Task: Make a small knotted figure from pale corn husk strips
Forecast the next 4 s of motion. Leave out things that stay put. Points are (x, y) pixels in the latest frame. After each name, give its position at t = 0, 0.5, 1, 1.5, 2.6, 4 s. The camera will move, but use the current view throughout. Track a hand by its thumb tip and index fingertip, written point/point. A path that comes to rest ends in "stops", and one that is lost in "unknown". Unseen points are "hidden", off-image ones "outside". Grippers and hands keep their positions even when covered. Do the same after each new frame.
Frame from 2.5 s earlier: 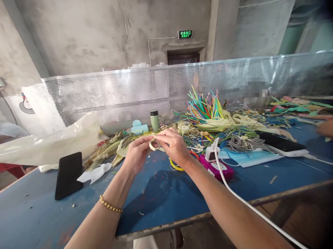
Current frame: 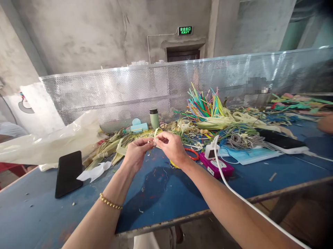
left hand: (156, 143)/(154, 141) (158, 143)/(155, 142) (155, 142)/(152, 140) (155, 142)/(153, 141) (151, 141)/(148, 137) (153, 143)/(149, 137)
right hand: (155, 140)/(155, 142) (155, 139)/(158, 141) (154, 143)/(156, 149) (153, 145)/(158, 152) (154, 144)/(151, 144) (155, 141)/(155, 142)

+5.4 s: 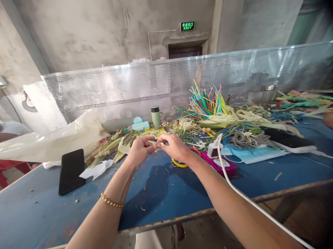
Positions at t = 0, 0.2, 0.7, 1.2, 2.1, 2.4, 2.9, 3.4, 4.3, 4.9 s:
pale knotted corn husk strip: (156, 143) (156, 144) (156, 144) (157, 146) (153, 145) (155, 146) (156, 144) (157, 145) (156, 149) (158, 154)
left hand: (162, 146)/(158, 140) (162, 146)/(158, 140) (162, 147)/(155, 152) (162, 149)/(152, 156) (155, 147)/(151, 152) (157, 146)/(154, 152) (159, 147)/(157, 150) (160, 147)/(158, 153) (159, 155)/(156, 158) (162, 161)/(158, 165)

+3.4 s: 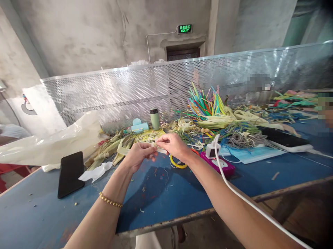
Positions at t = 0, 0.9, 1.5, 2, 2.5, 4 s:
pale knotted corn husk strip: (156, 147) (155, 150) (157, 155) (158, 152) (156, 147) (153, 140)
left hand: (159, 148)/(156, 154) (158, 156)/(155, 159) (161, 162)/(157, 166) (163, 157)/(158, 162) (161, 147)/(158, 155) (154, 139)/(150, 147)

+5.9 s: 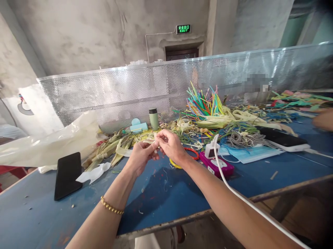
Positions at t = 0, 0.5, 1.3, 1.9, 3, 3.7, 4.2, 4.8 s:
pale knotted corn husk strip: (157, 143) (153, 142) (154, 141) (154, 139) (152, 139) (150, 138) (150, 137) (154, 139)
left hand: (160, 142)/(159, 150) (156, 141)/(153, 147) (157, 143)/(155, 147) (156, 141)/(155, 148) (155, 141)/(155, 144) (152, 140)/(151, 147) (154, 140)/(153, 146) (156, 141)/(155, 148)
right hand: (156, 137)/(158, 140) (159, 140)/(158, 143) (162, 140)/(161, 143) (162, 137)/(160, 137) (161, 134)/(162, 140) (156, 146)/(159, 152) (157, 146)/(161, 152) (167, 135)/(165, 138)

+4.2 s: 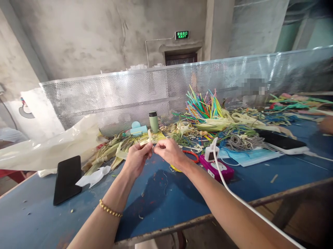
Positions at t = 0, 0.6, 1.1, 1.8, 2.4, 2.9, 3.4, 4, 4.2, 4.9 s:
pale knotted corn husk strip: (150, 140) (154, 143) (157, 147) (157, 149) (159, 151) (160, 154) (159, 151) (156, 149) stops
left hand: (154, 143)/(152, 149) (156, 144)/(155, 152) (159, 146)/(155, 154) (162, 151)/(156, 159) (161, 149)/(158, 157) (165, 154)/(160, 159) (160, 151)/(160, 155) (161, 148)/(158, 156) (161, 149)/(162, 154) (160, 151)/(159, 157)
right hand: (156, 149)/(161, 155) (167, 138)/(165, 141) (155, 142)/(158, 147) (155, 144)/(156, 149) (155, 143)/(157, 146) (153, 143)/(155, 146) (155, 137)/(156, 142) (155, 142)/(157, 147) (157, 141)/(160, 145) (158, 141)/(160, 145)

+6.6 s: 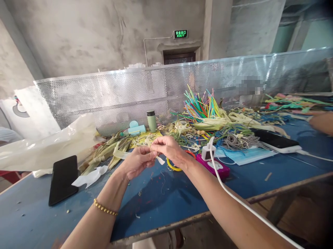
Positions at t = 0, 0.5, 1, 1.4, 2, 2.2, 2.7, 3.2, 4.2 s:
pale knotted corn husk strip: (155, 153) (149, 144) (150, 144) (147, 143) (147, 145) (146, 145) (146, 143) (151, 144) (152, 146)
left hand: (159, 155)/(156, 157) (152, 143)/(151, 146) (152, 142)/(149, 149) (150, 141)/(147, 147) (150, 143)/(144, 149) (149, 142)/(144, 148) (148, 140)/(143, 147) (153, 145)/(151, 146) (159, 150)/(156, 152)
right hand: (151, 148)/(152, 150) (150, 141)/(152, 144) (152, 140)/(155, 146) (150, 148)/(153, 152) (150, 149)/(153, 153) (150, 149)/(151, 152) (149, 144)/(153, 152) (158, 135)/(157, 141) (152, 145)/(154, 148)

